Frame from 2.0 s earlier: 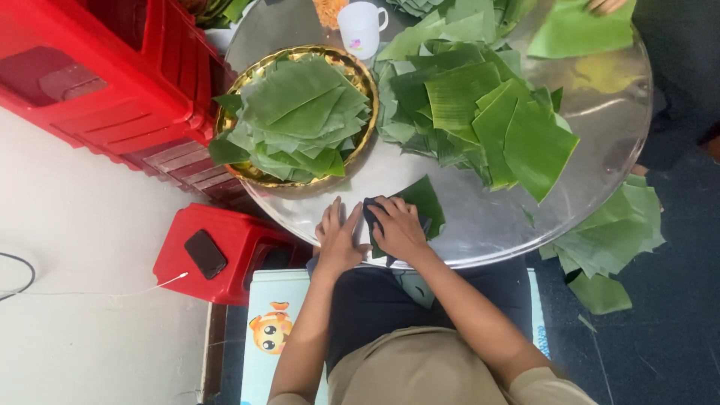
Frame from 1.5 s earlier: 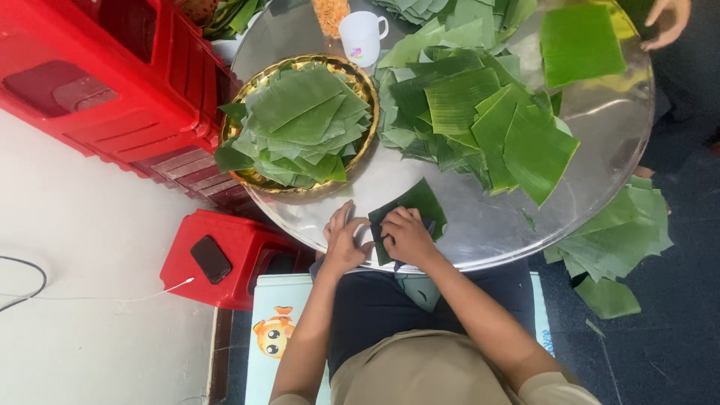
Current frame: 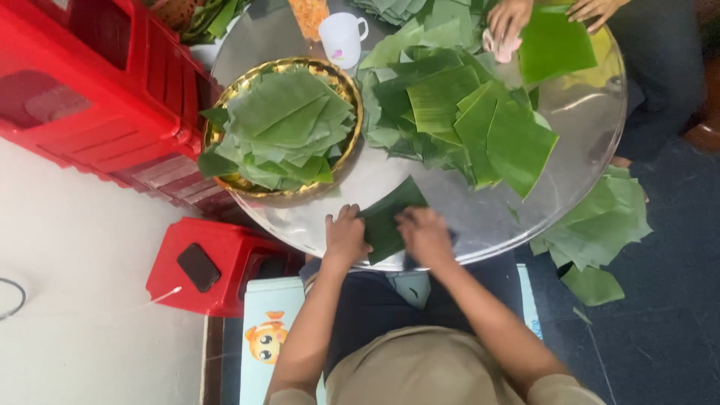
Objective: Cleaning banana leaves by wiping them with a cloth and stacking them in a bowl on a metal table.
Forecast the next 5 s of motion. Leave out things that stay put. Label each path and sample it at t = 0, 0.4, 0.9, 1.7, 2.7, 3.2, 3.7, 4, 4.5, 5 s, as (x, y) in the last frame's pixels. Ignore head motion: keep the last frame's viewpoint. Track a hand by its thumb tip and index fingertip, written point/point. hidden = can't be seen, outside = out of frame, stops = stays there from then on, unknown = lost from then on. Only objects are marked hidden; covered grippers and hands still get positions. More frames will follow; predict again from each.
dark blue cloth: (433, 239) (456, 212) (455, 212) (376, 224) (385, 220) (401, 230) (392, 219) (412, 201) (399, 209) (389, 224)
small banana leaf piece: (390, 218) (392, 218) (380, 160) (387, 214) (389, 211) (382, 213) (382, 214) (373, 216) (373, 215) (380, 208)
left hand: (369, 251)/(363, 224) (364, 219)/(363, 206) (368, 175)/(372, 176) (361, 243)/(340, 219) (359, 241)/(341, 222) (359, 241)/(340, 225) stops
right hand: (402, 228)/(399, 220) (446, 208)/(447, 200) (446, 208)/(447, 201) (356, 219)/(347, 210) (364, 229)/(354, 223) (385, 246)/(380, 254) (367, 220)/(356, 209) (396, 195)/(387, 183) (371, 218)/(364, 211) (371, 234)/(357, 231)

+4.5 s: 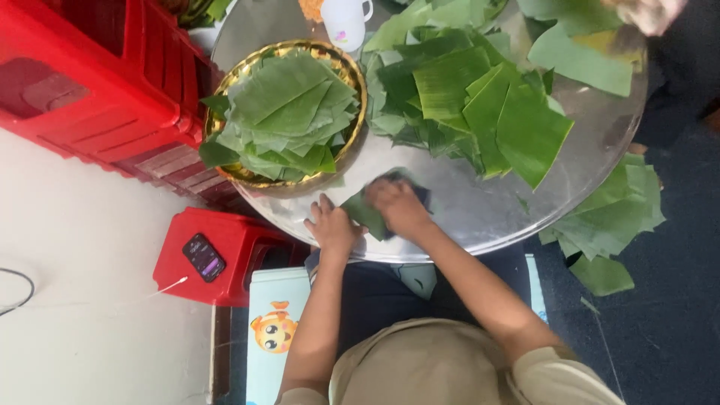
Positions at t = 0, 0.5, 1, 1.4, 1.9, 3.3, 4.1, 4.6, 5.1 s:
dark blue cloth: (405, 199) (394, 215) (435, 199) (467, 229) (470, 222) (468, 226) (347, 207) (386, 235) (355, 215)
small banana leaf piece: (378, 205) (385, 198) (381, 204) (394, 202) (335, 115) (288, 102) stops
square banana leaf piece: hidden hidden hidden hidden hidden (396, 163) (382, 213) (372, 211) (379, 215)
left hand: (363, 232)/(341, 213) (364, 232)/(340, 213) (364, 233)/(341, 213) (370, 206)/(356, 195) (302, 127)/(313, 121) (373, 207)/(376, 201) (318, 232)/(321, 224) (351, 238)/(321, 219) (351, 250)/(319, 218)
right hand: (376, 208)/(368, 200) (375, 225)/(361, 221) (413, 203)/(399, 196) (451, 226)/(437, 227) (452, 221)/(441, 219) (457, 220)/(446, 216) (326, 223)/(316, 213) (374, 250)/(364, 256) (345, 219)/(339, 214)

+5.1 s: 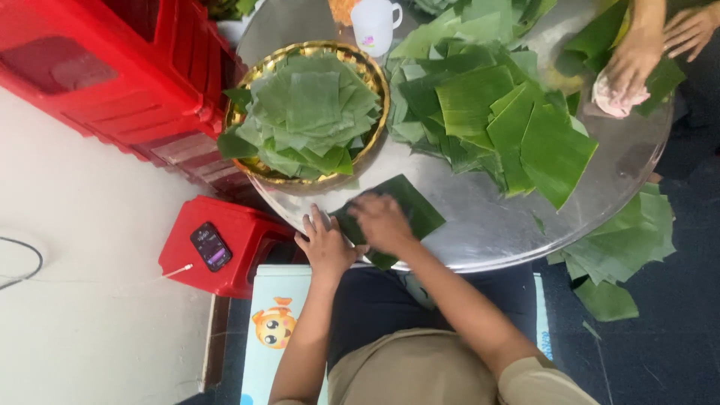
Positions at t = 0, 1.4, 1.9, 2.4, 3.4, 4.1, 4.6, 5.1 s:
dark blue cloth: (369, 217) (472, 242) (481, 237) (478, 239) (428, 224) (438, 252) (412, 209) (443, 202)
square banana leaf piece: (394, 219) (391, 232) (397, 219) (426, 227) (450, 222) (448, 220) (444, 221) (432, 221)
left hand: (363, 252)/(333, 218) (444, 255)/(430, 221) (442, 229)/(463, 203) (387, 240)/(356, 212) (413, 266)/(393, 211) (414, 235)/(399, 211) (402, 250)/(384, 201) (407, 253)/(390, 205)
right hand: (359, 221)/(353, 215) (459, 240)/(446, 241) (496, 221)/(484, 215) (491, 222)/(480, 215) (410, 230)/(400, 217) (420, 267)/(420, 278) (399, 220)/(385, 201) (430, 211)/(420, 198)

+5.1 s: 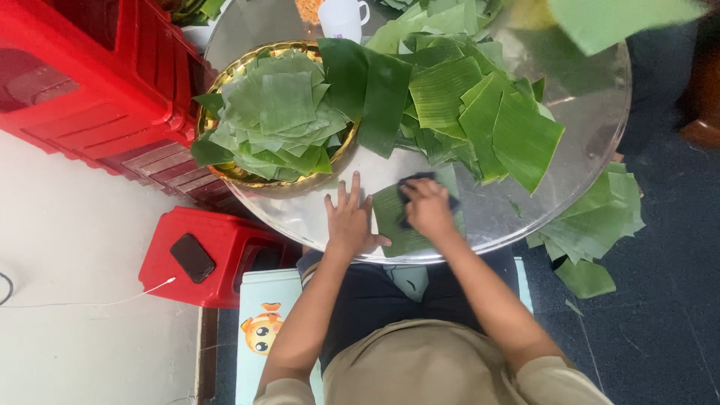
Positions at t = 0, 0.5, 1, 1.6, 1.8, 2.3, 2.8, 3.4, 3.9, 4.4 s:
dark blue cloth: (423, 194) (366, 212) (423, 175) (418, 179) (403, 203) (425, 177) (407, 188) (428, 187) (432, 180) (398, 195)
left hand: (391, 246)/(371, 200) (369, 238)/(349, 203) (385, 245)/(354, 201) (384, 247)/(360, 202) (384, 247)/(361, 202) (386, 247)/(363, 201) (385, 247)/(363, 199) (388, 249)/(363, 203) stops
right hand: (411, 203)/(401, 191) (361, 215)/(350, 199) (419, 169)/(416, 159) (423, 162)/(417, 154) (428, 174)/(423, 162) (418, 192)/(414, 181) (404, 207)/(396, 193) (421, 200)/(420, 189) (428, 196)/(422, 186) (396, 212)/(389, 204)

